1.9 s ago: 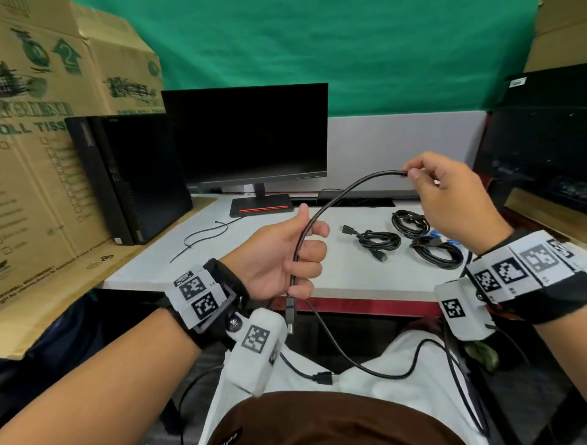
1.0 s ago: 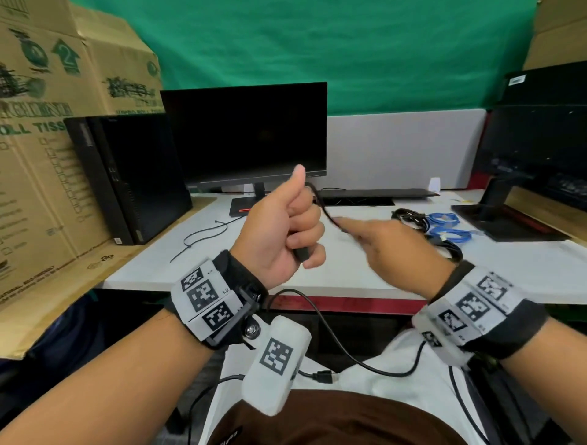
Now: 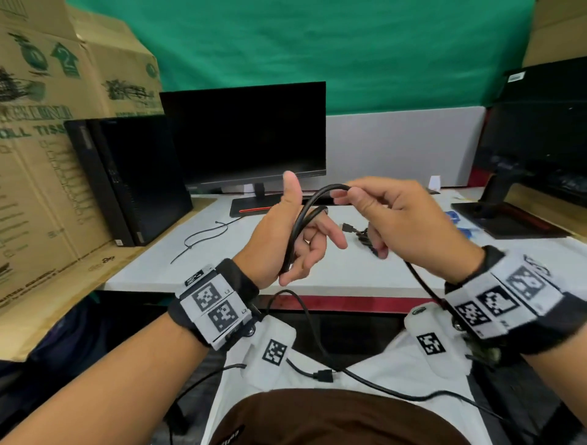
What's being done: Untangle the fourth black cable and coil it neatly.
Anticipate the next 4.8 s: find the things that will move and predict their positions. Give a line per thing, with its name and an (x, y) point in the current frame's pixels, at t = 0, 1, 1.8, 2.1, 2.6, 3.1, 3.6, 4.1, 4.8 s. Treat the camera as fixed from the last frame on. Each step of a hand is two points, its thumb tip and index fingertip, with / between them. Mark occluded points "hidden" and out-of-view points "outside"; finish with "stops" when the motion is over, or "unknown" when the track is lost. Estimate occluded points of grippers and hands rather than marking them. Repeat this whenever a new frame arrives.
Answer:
black HDMI cable: (316, 202) (291, 239) (309, 222) (310, 234) (326, 233) (329, 253) (316, 246) (270, 207) (345, 223)
left hand: (292, 176)/(343, 252) (301, 162)/(304, 193) (297, 180)/(318, 252) (341, 182)/(329, 249) (314, 167)/(337, 246) (349, 192)/(344, 264) (318, 164)/(321, 233) (299, 206)/(280, 247) (350, 190)/(344, 246)
right hand: (352, 190)/(334, 197) (340, 293)/(321, 282) (348, 191)/(332, 199) (344, 190)/(329, 211) (380, 184)/(334, 173) (358, 183)/(347, 230) (333, 235)/(313, 237) (330, 256)/(329, 268) (358, 179)/(345, 196)

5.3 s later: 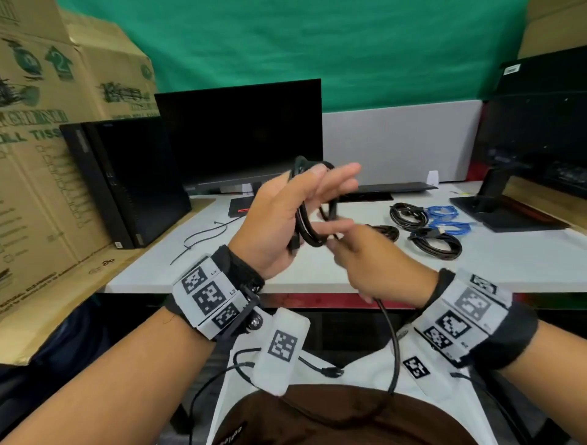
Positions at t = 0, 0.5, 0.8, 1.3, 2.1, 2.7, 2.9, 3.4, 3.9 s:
black HDMI cable: (310, 206) (290, 206) (332, 218) (342, 219) (293, 205) (316, 232) (325, 252) (334, 235) (313, 220)
left hand: (325, 170)/(338, 187) (312, 202)/(313, 207) (335, 196)/(341, 250) (363, 229)/(331, 267) (324, 213)/(326, 209) (322, 259)/(294, 260) (323, 256)/(297, 260) (338, 219)/(326, 224) (311, 186)/(305, 202)
right hand: (330, 244)/(313, 242) (315, 240)/(337, 257) (352, 179)/(350, 191) (347, 178)/(336, 202) (309, 286)/(323, 297) (335, 219)/(325, 218) (325, 241)/(309, 200) (337, 217)/(332, 223) (312, 235)/(307, 216)

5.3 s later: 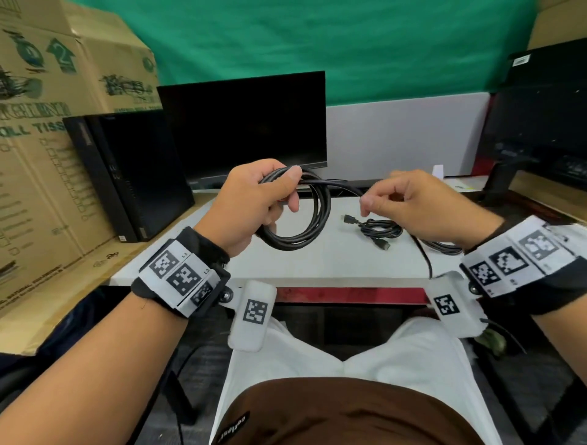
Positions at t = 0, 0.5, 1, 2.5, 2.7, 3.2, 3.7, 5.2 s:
black HDMI cable: (295, 209) (328, 201) (322, 199) (306, 193) (310, 199) (298, 191) (314, 211) (342, 248)
left hand: (293, 170)/(289, 189) (322, 177)/(323, 185) (317, 177)/(328, 184) (297, 174)/(294, 188) (302, 175)/(300, 184) (286, 178)/(281, 202) (316, 197)/(303, 195) (314, 228)/(324, 189)
right hand: (360, 196)/(366, 216) (339, 213)/(334, 210) (333, 195)/(346, 190) (339, 193)/(342, 220) (354, 194)/(357, 221) (366, 178)/(366, 198) (345, 200)/(329, 221) (336, 233)/(334, 205)

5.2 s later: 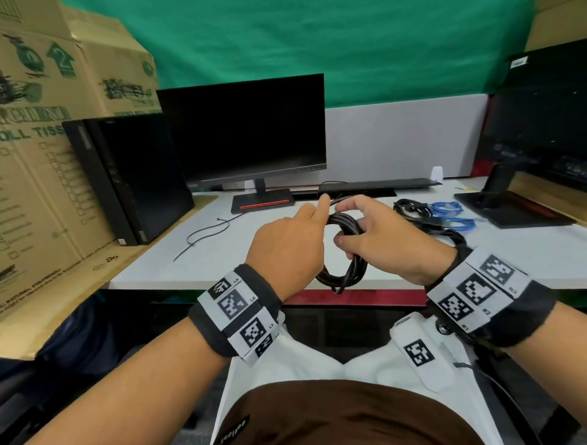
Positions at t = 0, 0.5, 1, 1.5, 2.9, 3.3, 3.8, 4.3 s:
black HDMI cable: (342, 250) (333, 244) (334, 226) (321, 222) (344, 256) (340, 233) (340, 243) (340, 251)
left hand: (313, 231)/(324, 192) (312, 225)/(312, 233) (328, 215)/(327, 212) (334, 197)/(325, 204) (338, 231)/(360, 197) (321, 214)/(322, 178) (325, 221)/(313, 234) (337, 233)/(338, 236)
right hand: (336, 235)/(333, 207) (338, 222)/(351, 221) (325, 232)/(334, 238) (332, 216)/(351, 241) (348, 237)/(341, 196) (342, 215)/(340, 218) (332, 212)/(334, 211) (330, 223)/(340, 246)

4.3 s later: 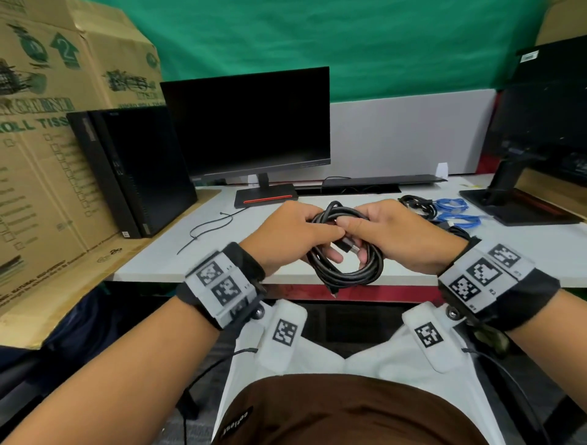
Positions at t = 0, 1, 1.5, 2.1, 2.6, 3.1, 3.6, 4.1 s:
black HDMI cable: (345, 246) (343, 224) (350, 233) (351, 232) (354, 241) (360, 250) (335, 227) (329, 236)
left hand: (341, 228)/(342, 231) (339, 183)/(323, 204) (337, 181)/(334, 236) (335, 169)/(351, 219) (338, 180)/(334, 232) (356, 186)/(356, 243) (328, 197)/(321, 216) (320, 226)/(311, 243)
right hand: (335, 218)/(344, 241) (335, 189)/(353, 219) (346, 180)/(333, 205) (360, 186)/(363, 226) (347, 182)/(362, 230) (342, 186)/(378, 222) (338, 219)/(352, 237) (344, 238)/(349, 228)

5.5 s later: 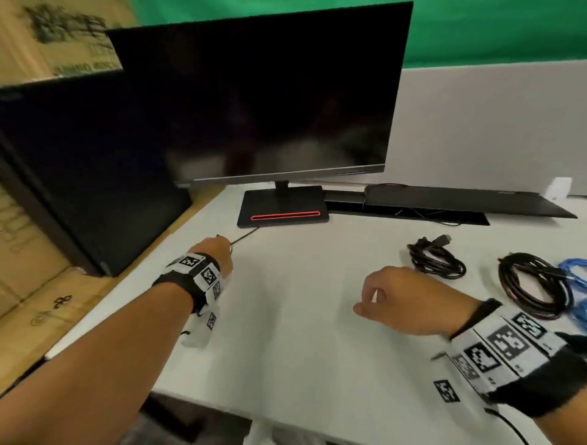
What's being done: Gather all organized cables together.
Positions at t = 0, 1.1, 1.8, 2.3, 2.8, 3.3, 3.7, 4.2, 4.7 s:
black HDMI cable: (437, 258) (437, 258) (437, 258) (425, 259) (424, 251) (423, 242) (340, 287) (332, 287) (323, 282)
black zip tie: hidden (302, 242) (338, 296) (363, 295) (350, 279) (347, 263) (399, 268) (395, 268) (379, 273)
left hand: (227, 260)/(222, 256) (304, 224)/(310, 220) (304, 272)/(311, 285) (306, 292)/(302, 322) (294, 284)/(295, 313) (294, 269)/(296, 299) (327, 281)/(334, 310) (340, 284)/(348, 287) (332, 276)/(340, 288)
right hand: (348, 304)/(365, 307) (299, 273)/(296, 281) (396, 279)/(391, 300) (410, 252)/(407, 266) (430, 264)/(432, 264) (423, 234)/(425, 228) (340, 291)/(341, 277) (340, 290)/(328, 280) (357, 305)/(348, 285)

